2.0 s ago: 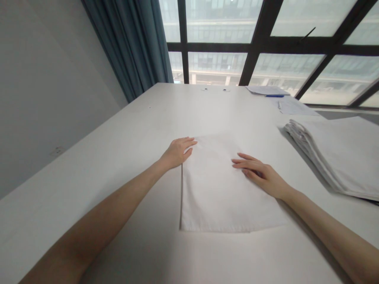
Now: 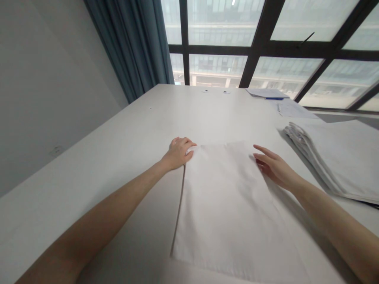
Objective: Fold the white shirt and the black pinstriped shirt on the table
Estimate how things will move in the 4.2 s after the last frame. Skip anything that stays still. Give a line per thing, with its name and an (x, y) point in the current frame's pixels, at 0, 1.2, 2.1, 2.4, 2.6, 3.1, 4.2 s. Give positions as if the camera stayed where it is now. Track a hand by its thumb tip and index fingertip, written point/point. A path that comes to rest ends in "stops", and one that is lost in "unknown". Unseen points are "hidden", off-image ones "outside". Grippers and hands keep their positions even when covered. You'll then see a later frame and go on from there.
left hand: (192, 152)/(197, 147) (190, 143)/(188, 146) (191, 144)/(190, 142) (194, 149)/(195, 144) (193, 150)/(193, 147) (194, 150)/(193, 148) (197, 151)/(200, 144)
right hand: (253, 153)/(250, 146) (249, 163)/(247, 157) (256, 156)/(247, 155) (255, 158)/(247, 156) (253, 159)/(249, 150) (257, 152)/(259, 152) (259, 152)/(261, 141)

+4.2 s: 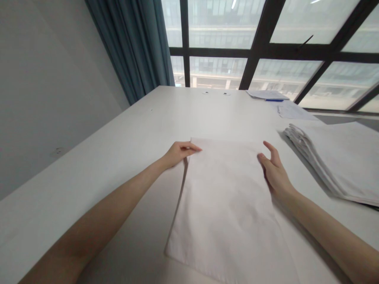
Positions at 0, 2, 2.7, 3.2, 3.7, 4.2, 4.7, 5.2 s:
white shirt: (228, 205) hidden outside outside stops
left hand: (198, 152)/(201, 145) (190, 143)/(191, 135) (194, 150)/(199, 144) (193, 155)/(202, 151) stops

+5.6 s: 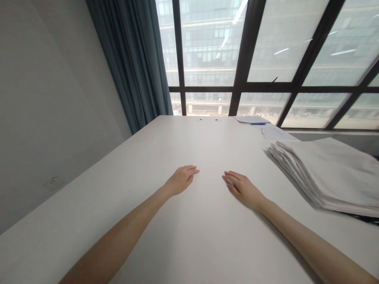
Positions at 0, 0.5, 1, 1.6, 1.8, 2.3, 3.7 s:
white shirt: (336, 169) (336, 169) (336, 169) (336, 169) (336, 169) (336, 169) (311, 147)
right hand: (229, 185)/(222, 178) (229, 185)/(223, 178) (229, 185)/(222, 178) (229, 185)/(222, 178) (229, 185)/(222, 178) (229, 185)/(222, 178) (307, 142)/(307, 146)

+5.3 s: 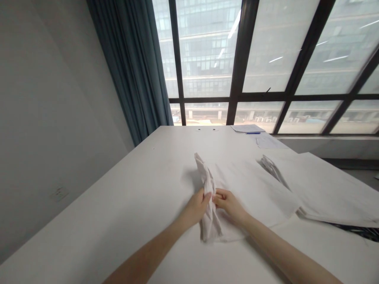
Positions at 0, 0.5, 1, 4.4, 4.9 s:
white shirt: (246, 193) (223, 202) (213, 193) (174, 162) (144, 168)
white garment: (323, 185) (323, 185) (323, 185) (323, 185) (277, 176)
left hand: (210, 193)/(212, 194) (202, 202)/(203, 192) (141, 137)/(140, 139) (150, 143)/(138, 138) (165, 188)/(167, 178)
right hand: (211, 197)/(214, 201) (207, 168)/(210, 172) unknown

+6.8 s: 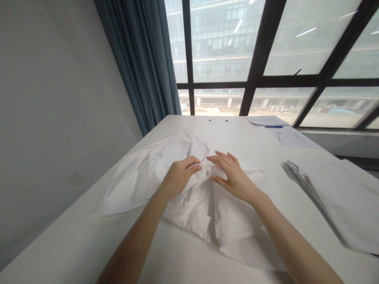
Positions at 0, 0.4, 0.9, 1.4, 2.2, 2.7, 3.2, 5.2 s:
white garment: (222, 209) (232, 201) (230, 193) (237, 194) (218, 185) (205, 170) (189, 168) hidden
left hand: (200, 166)/(200, 167) (197, 181)/(196, 181) (184, 152)/(187, 147) (210, 173)/(211, 170) (148, 131)/(149, 128) (128, 143)/(123, 145) (141, 162)/(137, 153) unknown
right hand: (217, 174)/(209, 163) (243, 148)/(241, 156) (252, 147)/(260, 159) (265, 144)/(264, 145) (280, 167)/(269, 159) (296, 216)/(289, 217) (203, 169)/(204, 165) unknown

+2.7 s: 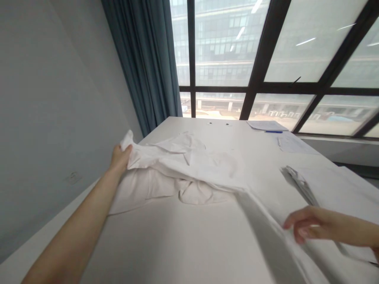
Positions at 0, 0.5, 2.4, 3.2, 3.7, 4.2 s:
white garment: (204, 172) (189, 169) hidden (195, 175) (191, 169) (169, 156)
left hand: (130, 143)/(125, 144) (143, 162)/(138, 153) unknown
right hand: (295, 220)/(287, 221) (203, 171)/(204, 167) unknown

